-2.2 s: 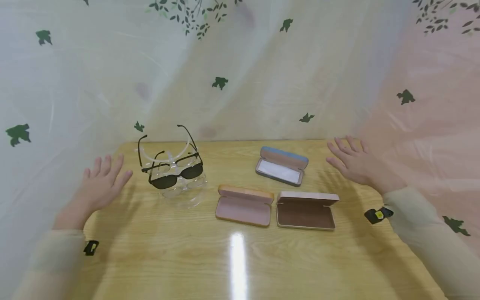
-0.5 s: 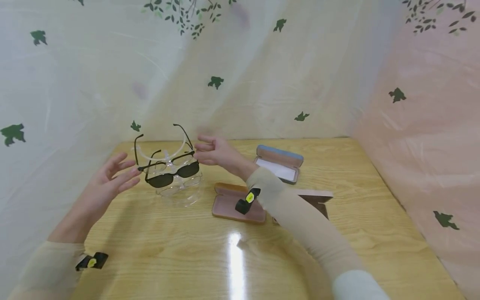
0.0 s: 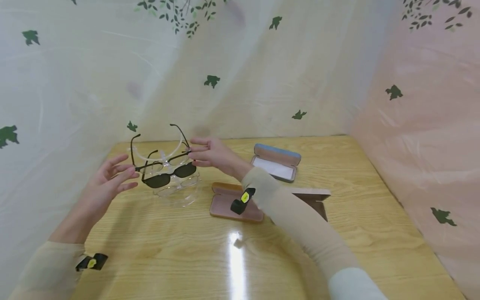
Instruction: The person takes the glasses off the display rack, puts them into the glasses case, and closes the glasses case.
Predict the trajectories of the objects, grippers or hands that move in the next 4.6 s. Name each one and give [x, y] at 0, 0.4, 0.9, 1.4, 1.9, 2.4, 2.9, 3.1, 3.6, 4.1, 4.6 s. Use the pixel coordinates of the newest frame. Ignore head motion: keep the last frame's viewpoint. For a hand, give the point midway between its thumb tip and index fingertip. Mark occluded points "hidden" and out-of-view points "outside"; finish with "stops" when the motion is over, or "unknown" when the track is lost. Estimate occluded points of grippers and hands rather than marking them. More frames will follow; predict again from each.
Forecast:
black half-rim eyeglasses: [164, 162] [163, 161] [168, 155] [197, 154] [226, 157] [249, 161] [253, 166] [253, 167] [253, 171] [251, 172] [250, 174]
left hand: [133, 163] [133, 159] [139, 154] [166, 149] [198, 153] [221, 155] [224, 159] [225, 160] [226, 163] stops
right hand: [191, 148] [189, 145] [196, 137] [224, 136] [255, 142] [278, 150] [281, 156] [279, 159] [278, 166] [273, 170] [272, 174]

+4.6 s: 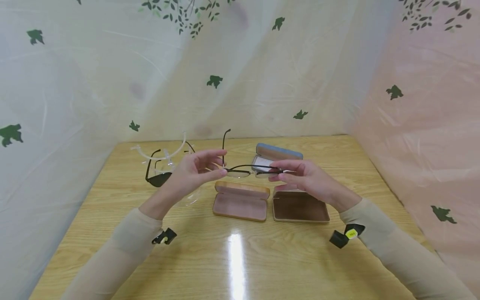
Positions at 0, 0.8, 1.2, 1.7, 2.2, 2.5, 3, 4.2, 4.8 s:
black half-rim eyeglasses: [253, 172] [248, 176] [246, 177] [241, 181] [243, 191] [244, 199] [239, 202] [239, 203] [231, 207]
left hand: [227, 163] [227, 168] [226, 173] [224, 174] [223, 187] [222, 197] [220, 199] [220, 202] [214, 194]
right hand: [275, 173] [273, 171] [271, 174] [270, 176] [268, 191] [267, 200] [265, 202] [267, 201] [273, 197]

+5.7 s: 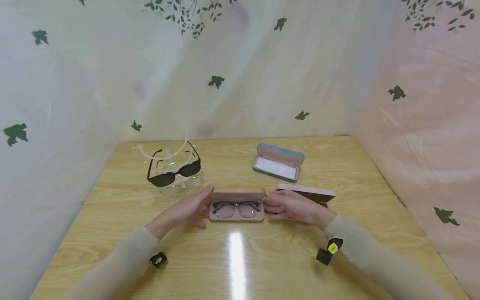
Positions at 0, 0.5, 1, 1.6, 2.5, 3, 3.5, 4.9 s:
orange glasses case: [237, 205] [231, 204] [228, 204] [228, 204] [228, 206] [228, 209] stops
left hand: [215, 190] [209, 194] [205, 191] [205, 191] [204, 199] [206, 205] [207, 207] [144, 170]
right hand: [265, 195] [256, 192] [253, 190] [248, 187] [251, 195] [251, 201] [252, 202] [207, 163]

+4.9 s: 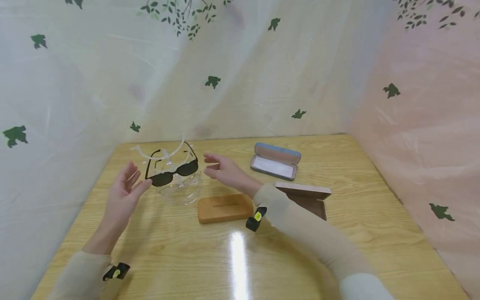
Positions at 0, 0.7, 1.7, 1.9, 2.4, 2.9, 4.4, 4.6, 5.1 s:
black sunglasses: [174, 173] [173, 173] [173, 172] [175, 172] [187, 179] [206, 190] [245, 193] stops
left hand: [142, 170] [145, 177] [146, 177] [147, 179] [160, 195] [179, 210] [220, 181] stops
right hand: [204, 162] [198, 161] [197, 161] [198, 161] [207, 162] [226, 169] [271, 179] stops

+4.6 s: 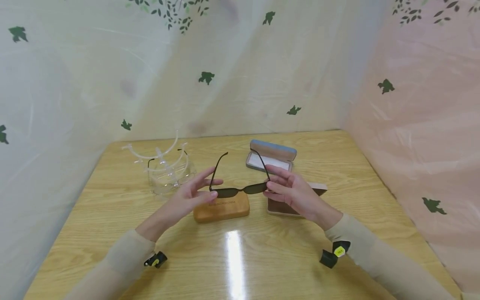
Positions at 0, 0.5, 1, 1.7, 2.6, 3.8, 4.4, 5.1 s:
black sunglasses: [241, 191] [240, 191] [242, 192] [242, 197] [242, 204] [241, 202] [247, 202] [284, 201]
left hand: [216, 180] [216, 181] [218, 184] [224, 196] [224, 199] [221, 197] [225, 196] [262, 193]
right hand: [268, 176] [267, 177] [268, 177] [267, 179] [262, 186] [257, 194] [262, 193] [303, 199]

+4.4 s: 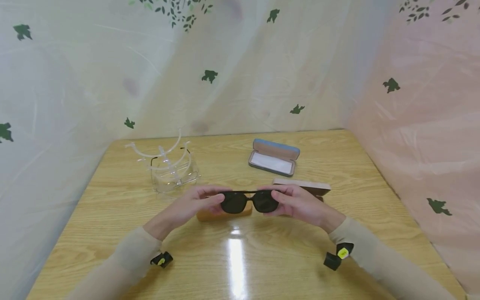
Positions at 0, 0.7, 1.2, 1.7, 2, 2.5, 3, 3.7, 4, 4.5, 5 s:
black sunglasses: [250, 201] [287, 201] [301, 203] [299, 202] stops
left hand: [228, 195] [265, 192] [279, 196] [277, 195] [277, 195] [277, 196] [276, 197] [276, 185] [277, 183] stops
right hand: [265, 192] [306, 199] [324, 203] [324, 203] [323, 202] [325, 199] [328, 198] [331, 188] [325, 188] stops

